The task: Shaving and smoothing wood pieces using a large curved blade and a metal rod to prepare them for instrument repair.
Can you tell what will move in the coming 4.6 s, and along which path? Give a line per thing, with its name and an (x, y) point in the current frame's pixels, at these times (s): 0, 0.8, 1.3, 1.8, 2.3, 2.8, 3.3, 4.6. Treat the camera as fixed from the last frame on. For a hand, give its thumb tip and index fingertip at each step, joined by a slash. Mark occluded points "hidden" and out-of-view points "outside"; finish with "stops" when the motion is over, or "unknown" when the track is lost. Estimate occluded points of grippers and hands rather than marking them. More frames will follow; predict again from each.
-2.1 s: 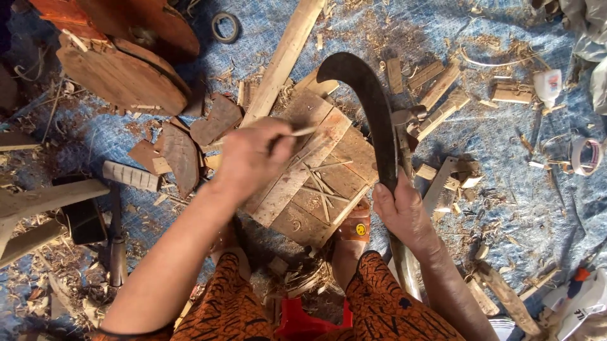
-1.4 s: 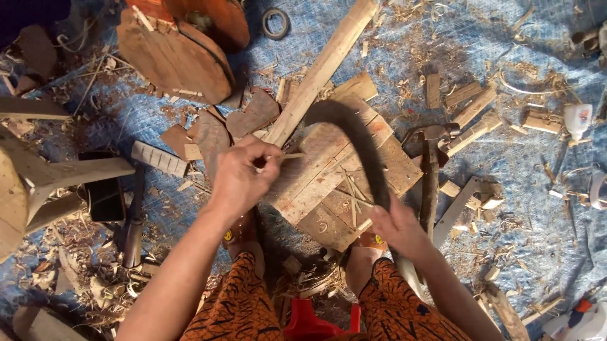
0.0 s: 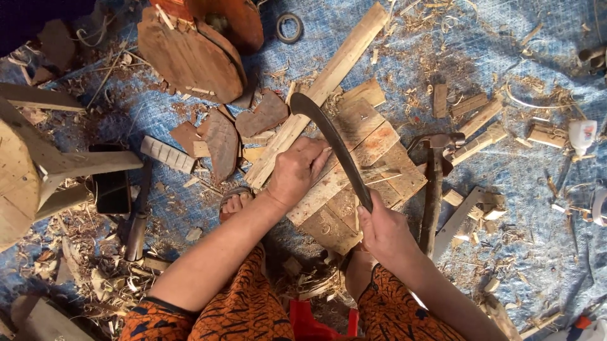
large curved blade: (340, 150) (329, 152) (334, 159) (332, 159) (338, 171) (427, 152) (445, 156) (337, 153)
thin bamboo stick: (327, 151) (321, 149) (324, 151) (328, 153) (335, 167) (342, 183) hidden hidden
thin bamboo stick: hidden hidden hidden hidden hidden hidden (369, 180) (325, 154)
left hand: (327, 151)/(329, 148) (324, 147)/(325, 147) (331, 150)/(328, 155) (333, 164)/(328, 139) (339, 159)/(342, 157) (315, 167)/(325, 166) (358, 183)/(362, 185) (325, 152)/(326, 150)
right hand: (360, 207)/(359, 195) (361, 207)/(356, 195) (359, 210)/(357, 197) (361, 210)/(359, 193) (362, 213)/(355, 192) (417, 210)/(410, 187) (428, 213)/(422, 194) (362, 208)/(357, 194)

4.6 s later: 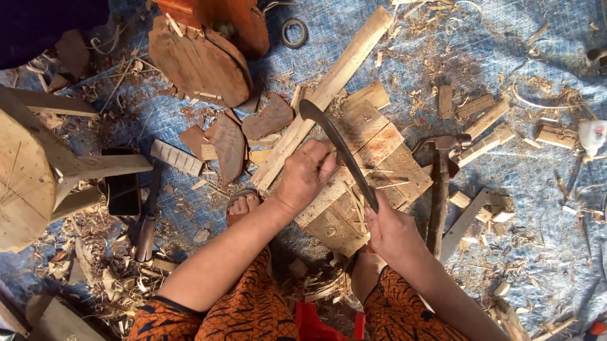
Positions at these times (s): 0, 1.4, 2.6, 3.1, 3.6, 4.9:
large curved blade: (345, 153) (347, 146) (367, 136) (349, 158) (345, 166) (497, 161)
thin bamboo stick: (334, 153) (338, 147) hidden hidden (360, 187) hidden
left hand: (333, 152)/(335, 150) (335, 149)/(338, 146) (348, 137)/(352, 116) (349, 154)/(351, 139) (336, 143)/(322, 135) (387, 178)/(388, 179)
right hand: (371, 207)/(366, 194) (369, 206)/(369, 191) (383, 184)/(385, 165) (369, 204)/(370, 180) (365, 206)/(358, 184) (455, 217)/(450, 199)

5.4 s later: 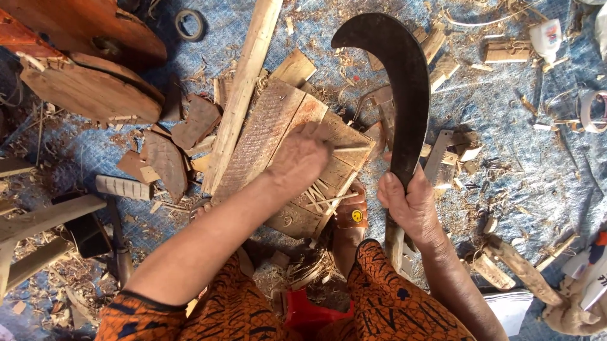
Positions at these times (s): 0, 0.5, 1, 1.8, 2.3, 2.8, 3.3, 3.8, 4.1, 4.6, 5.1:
large curved blade: (411, 95) (408, 97) (403, 99) (411, 93) (361, 104) (264, 136) (262, 137) stops
thin bamboo stick: (349, 149) (349, 149) (349, 149) (355, 138) (254, 128) (248, 134) (254, 141) stops
left hand: (319, 150)/(320, 153) (277, 167)/(278, 151) (315, 163)/(319, 166) (340, 140)/(343, 147) (250, 131)/(257, 121) (235, 143)/(239, 136) (240, 144)/(246, 139) (239, 145)/(245, 141) (241, 145)/(247, 141) (239, 145)/(245, 141) (244, 145)/(250, 141)
right hand: (389, 172)/(381, 155) (389, 174)/(380, 156) (386, 171)/(376, 155) (387, 175)/(379, 156) (358, 180)/(348, 201) (302, 186)/(299, 172) stops

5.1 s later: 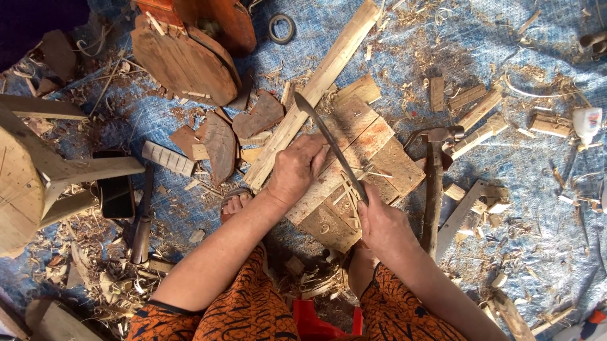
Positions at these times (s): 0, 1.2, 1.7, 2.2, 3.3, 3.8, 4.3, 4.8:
large curved blade: (335, 147) (323, 145) (336, 147) (333, 152) (445, 123) (463, 142) (457, 147) (458, 148)
thin bamboo stick: (327, 147) (324, 148) (267, 137) (336, 142) (346, 175) hidden hidden hidden
left hand: (326, 146)/(331, 144) (323, 145)/(328, 146) (299, 154)/(294, 143) (334, 142)/(340, 140) (336, 166)/(348, 160) (356, 182)/(358, 182) (371, 163)/(374, 161) (318, 192)/(341, 206)
right hand: (364, 201)/(362, 183) (361, 206)/(358, 185) (362, 202)/(360, 184) (359, 194)/(356, 177) (426, 198)/(416, 188) (431, 205)/(428, 187) (431, 208)/(426, 190) (433, 210)/(426, 191)

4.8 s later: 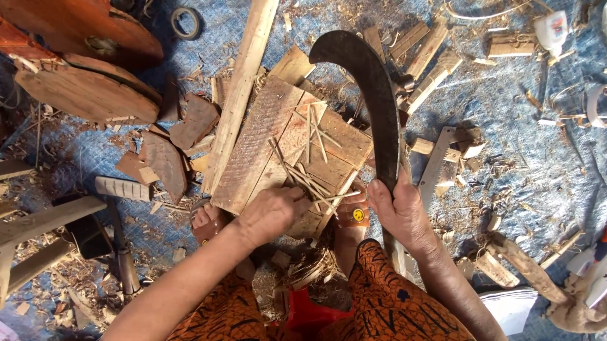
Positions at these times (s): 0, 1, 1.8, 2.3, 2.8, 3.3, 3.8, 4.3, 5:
large curved blade: (382, 107) (393, 106) (407, 108) (423, 104) (428, 141) stops
left hand: (274, 188)/(305, 194) (345, 179)/(347, 178) (344, 179)/(345, 167) (339, 178)/(344, 168) (315, 171)/(318, 174) (226, 220)/(230, 215) (235, 222)/(234, 224) (237, 223)/(235, 220) (252, 232)/(256, 222)
right hand: (377, 180)/(365, 162) (382, 178)/(373, 161) (391, 181)/(382, 162) (405, 174)/(404, 158) (370, 177)/(366, 168) (381, 171)/(376, 161) (346, 186)/(359, 175) (350, 192)/(357, 175) (362, 176)/(360, 173)

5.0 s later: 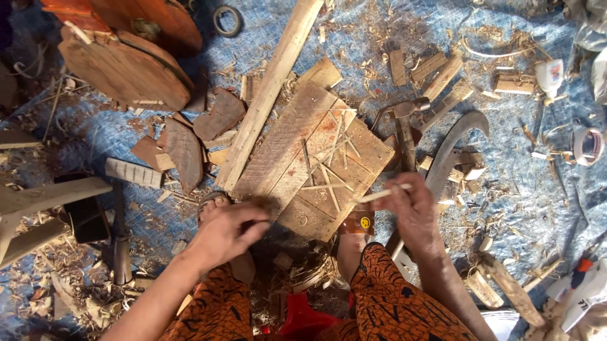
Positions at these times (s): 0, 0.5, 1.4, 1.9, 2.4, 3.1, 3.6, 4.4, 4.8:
large curved blade: (443, 161) (443, 161) (513, 146) (284, 139) (284, 152) (285, 152) (285, 152) (286, 152) (284, 147)
thicker bamboo strip: (381, 194) (268, 175) (267, 150) (274, 155) (278, 156) (278, 154) (278, 153) (240, 163) (279, 147)
left hand: (274, 224)/(277, 216) (272, 174)/(283, 174) (270, 151)/(280, 148) (276, 157)/(278, 149) (277, 155)/(277, 156) (276, 154)/(276, 154) (275, 151)/(276, 147) (250, 164)/(243, 148) (277, 151)/(277, 142)
right hand: (391, 184)/(387, 181) (400, 170)/(397, 166) (437, 202)/(428, 211) (331, 199)/(322, 172) (329, 201)/(319, 178) (330, 201)/(321, 177) (334, 201)/(324, 175) stops

